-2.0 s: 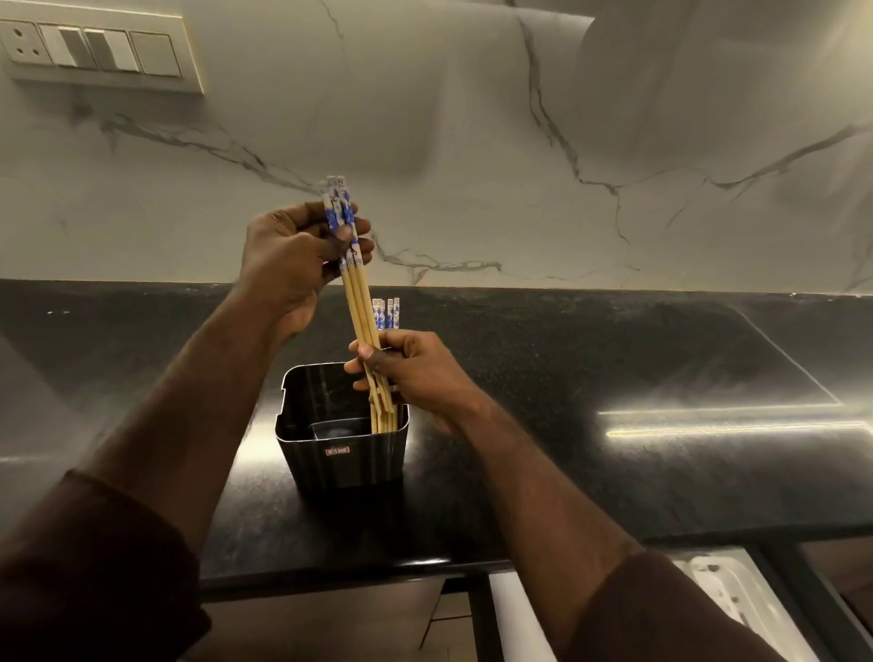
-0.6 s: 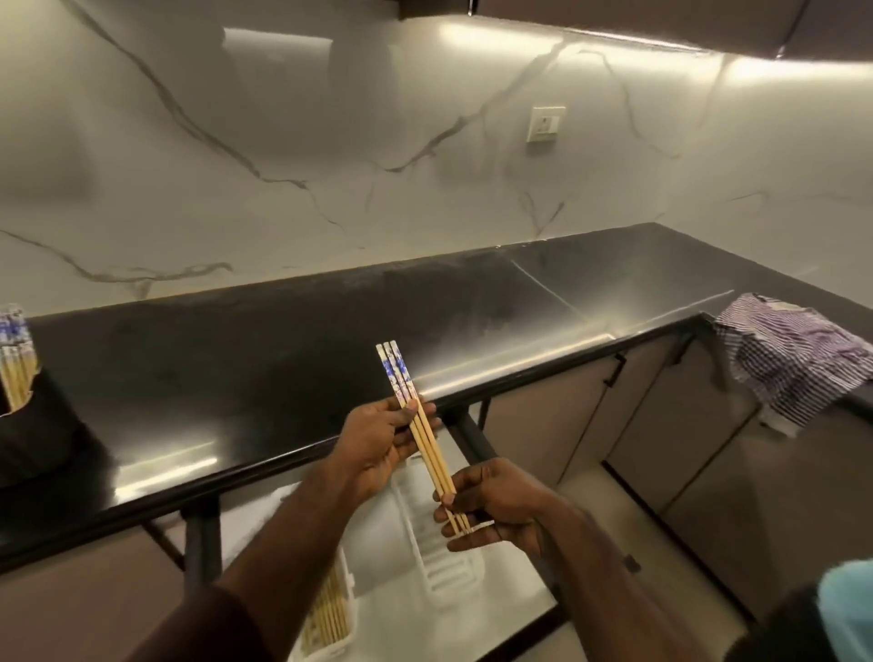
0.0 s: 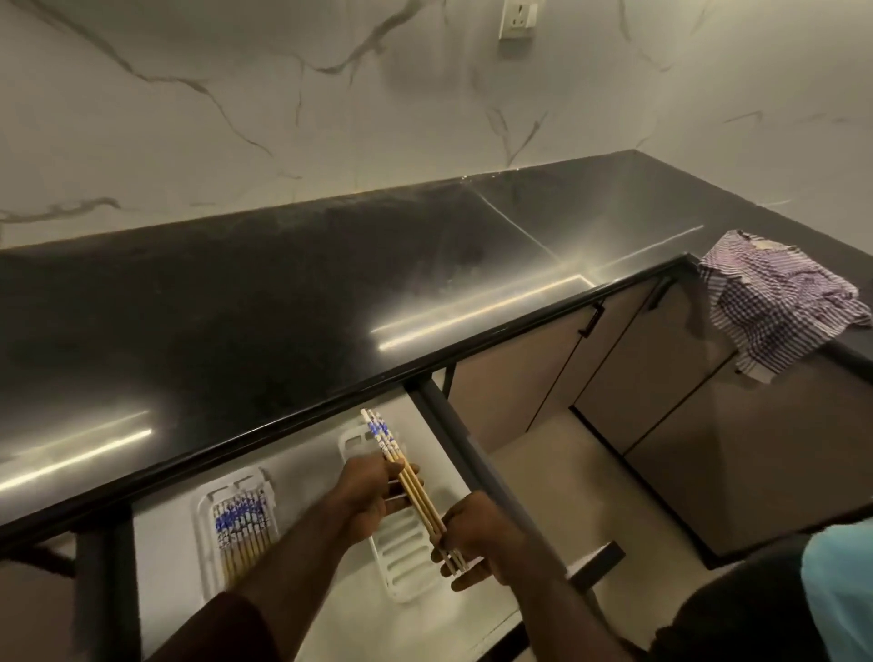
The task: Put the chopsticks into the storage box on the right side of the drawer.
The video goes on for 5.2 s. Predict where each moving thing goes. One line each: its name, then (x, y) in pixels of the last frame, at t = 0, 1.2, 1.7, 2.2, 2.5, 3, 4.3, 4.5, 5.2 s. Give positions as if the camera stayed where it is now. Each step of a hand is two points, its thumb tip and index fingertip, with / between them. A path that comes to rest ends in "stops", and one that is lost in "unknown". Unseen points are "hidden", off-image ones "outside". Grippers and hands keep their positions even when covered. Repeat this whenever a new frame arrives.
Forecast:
bunch of wooden chopsticks with blue-white tops: (413, 490) (405, 509) (403, 512) (405, 510) (408, 509) (409, 512) (410, 508) (394, 475) (394, 475)
left hand: (400, 465)/(413, 468) (404, 497)/(410, 490) (403, 501)/(410, 496) (408, 503)/(413, 500) (407, 500)/(417, 501) (411, 497)/(418, 502) (402, 490)/(405, 490) (388, 494)/(396, 494) (110, 505)/(150, 493)
right hand: (445, 540)/(437, 545) (416, 531)/(412, 526) (409, 537)/(408, 536) (409, 539)/(404, 537) (406, 538)/(403, 534) (405, 548)/(403, 543) (417, 518)/(414, 514) (406, 512)/(413, 509) (161, 510)/(160, 493)

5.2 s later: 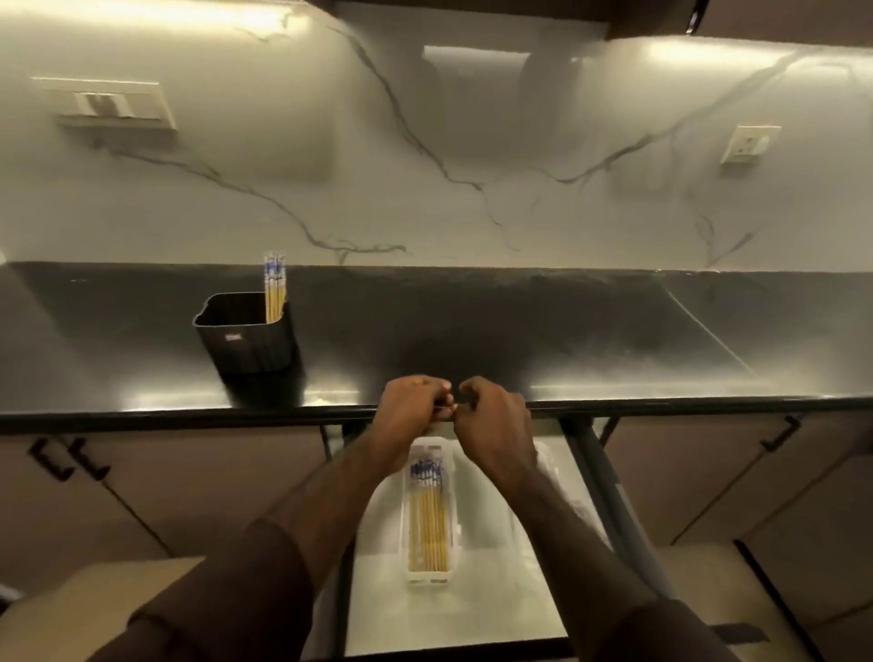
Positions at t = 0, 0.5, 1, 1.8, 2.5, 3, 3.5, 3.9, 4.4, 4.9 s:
bunch of wooden chopsticks with blue-white tops: hidden hidden hidden hidden hidden (268, 295) (265, 293) (255, 271) (257, 240) (331, 290)
left hand: (442, 388)/(453, 392) (256, 330)/(269, 330) (233, 300)/(244, 297) (252, 268)/(249, 260) (270, 281)/(259, 260) (270, 281)/(271, 272) (267, 278)/(267, 270) (262, 244)/(261, 235) (252, 204)/(254, 194) (328, 249)/(336, 245)
right hand: (461, 400)/(457, 394) (292, 340)/(308, 323) (259, 314)/(274, 292) (259, 292)/(267, 281) (260, 290)/(268, 281) (265, 290)/(271, 283) (264, 290)/(268, 283) (256, 283)/(270, 267) (273, 290)/(265, 289) (336, 337)/(331, 337)

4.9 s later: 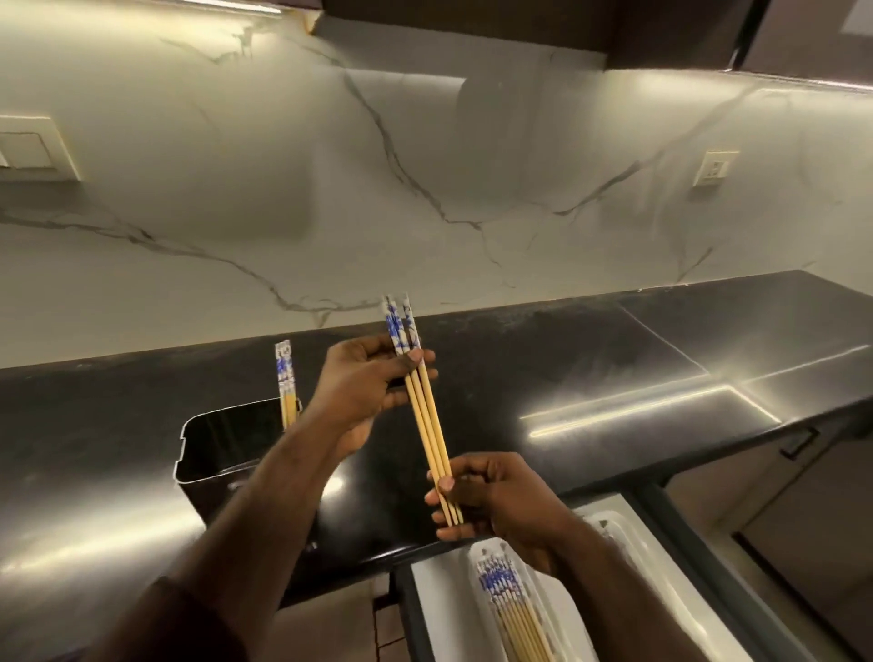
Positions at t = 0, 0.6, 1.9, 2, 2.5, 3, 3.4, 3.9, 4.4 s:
bunch of wooden chopsticks with blue-white tops: (424, 412) (750, 607) (676, 601) (675, 600) (659, 595) (655, 591) (654, 591) (656, 591) (666, 592)
left hand: (414, 357)/(417, 345) (718, 558)/(717, 544) (667, 583)/(668, 585) (666, 582)/(664, 580) (673, 585)/(662, 584) (671, 599)/(662, 595) (672, 604)/(661, 596) (671, 605)/(666, 603) (659, 586)/(664, 590)
right hand: (446, 482)/(431, 478) outside (698, 643)/(697, 641) (692, 638)/(693, 635) (674, 639)/(674, 633) (670, 638)/(664, 634) (668, 644)/(662, 631) (673, 641)/(663, 629) (683, 629)/(674, 617)

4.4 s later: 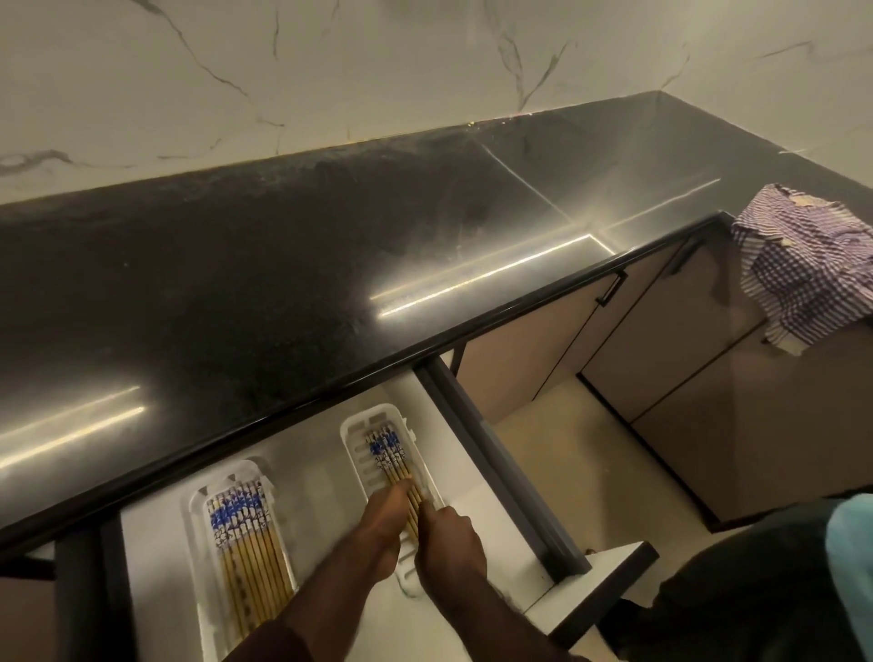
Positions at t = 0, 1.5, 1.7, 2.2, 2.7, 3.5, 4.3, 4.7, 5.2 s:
bunch of wooden chopsticks with blue-white tops: (405, 491) hidden hidden hidden (418, 517) stops
left hand: (407, 482)/(420, 481) outside outside outside outside outside outside outside outside
right hand: (418, 526)/(418, 511) outside outside outside outside outside outside outside outside

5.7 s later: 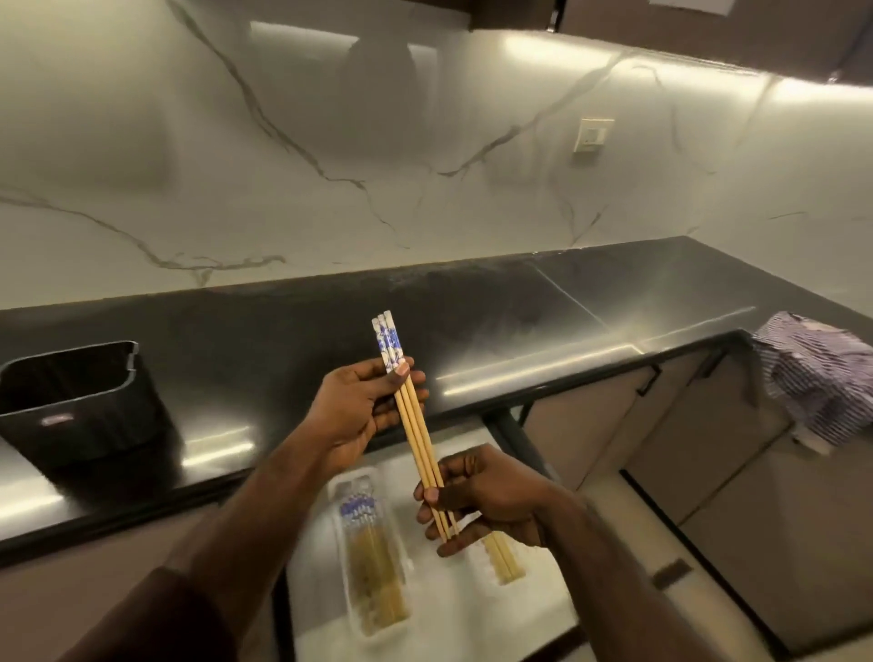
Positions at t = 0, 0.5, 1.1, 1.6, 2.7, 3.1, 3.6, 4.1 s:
bunch of wooden chopsticks with blue-white tops: (415, 426) (545, 484) (513, 517) (490, 521) (478, 519) (479, 518) (484, 516) (499, 519)
left hand: (400, 373)/(412, 366) (523, 444)/(530, 443) (496, 496)/(501, 500) (491, 497)/(498, 492) (499, 502)/(498, 507) (496, 500)/(495, 507) (499, 496)/(503, 502) (500, 486)/(510, 487)
right hand: (431, 497)/(419, 499) (569, 538)/(561, 540) (537, 548)/(536, 557) (495, 537)/(501, 533) (490, 534)/(492, 540) (491, 537)/(493, 540) (496, 541)/(497, 534) (521, 520)/(517, 509)

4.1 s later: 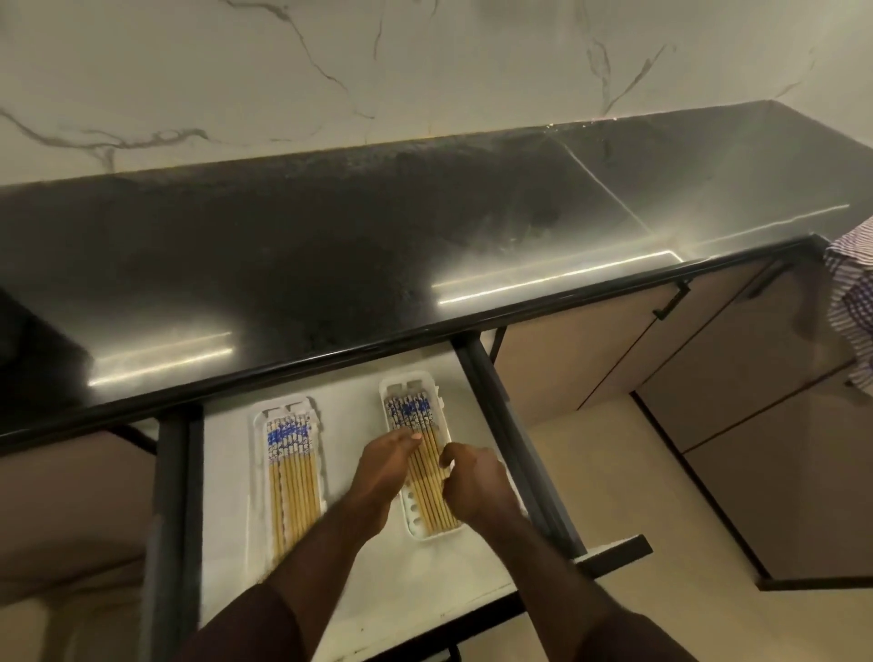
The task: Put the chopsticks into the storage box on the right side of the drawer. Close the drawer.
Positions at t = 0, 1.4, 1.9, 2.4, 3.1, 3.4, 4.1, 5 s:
white drawer with black handle: (371, 516) (371, 516) (362, 501) (355, 469) (337, 425) (333, 414) (337, 396) (330, 389)
left hand: (416, 435)/(430, 435) outside outside (233, 616)/(284, 597) (230, 486)/(224, 462) (254, 432)/(212, 387) (266, 395)/(211, 357) (264, 382)/(212, 336)
right hand: (441, 473)/(441, 457) outside outside/(405, 642) (375, 591)/(392, 566) (345, 460)/(373, 458) (329, 434)/(359, 426) (324, 408)/(356, 391) (308, 416)/(316, 407)

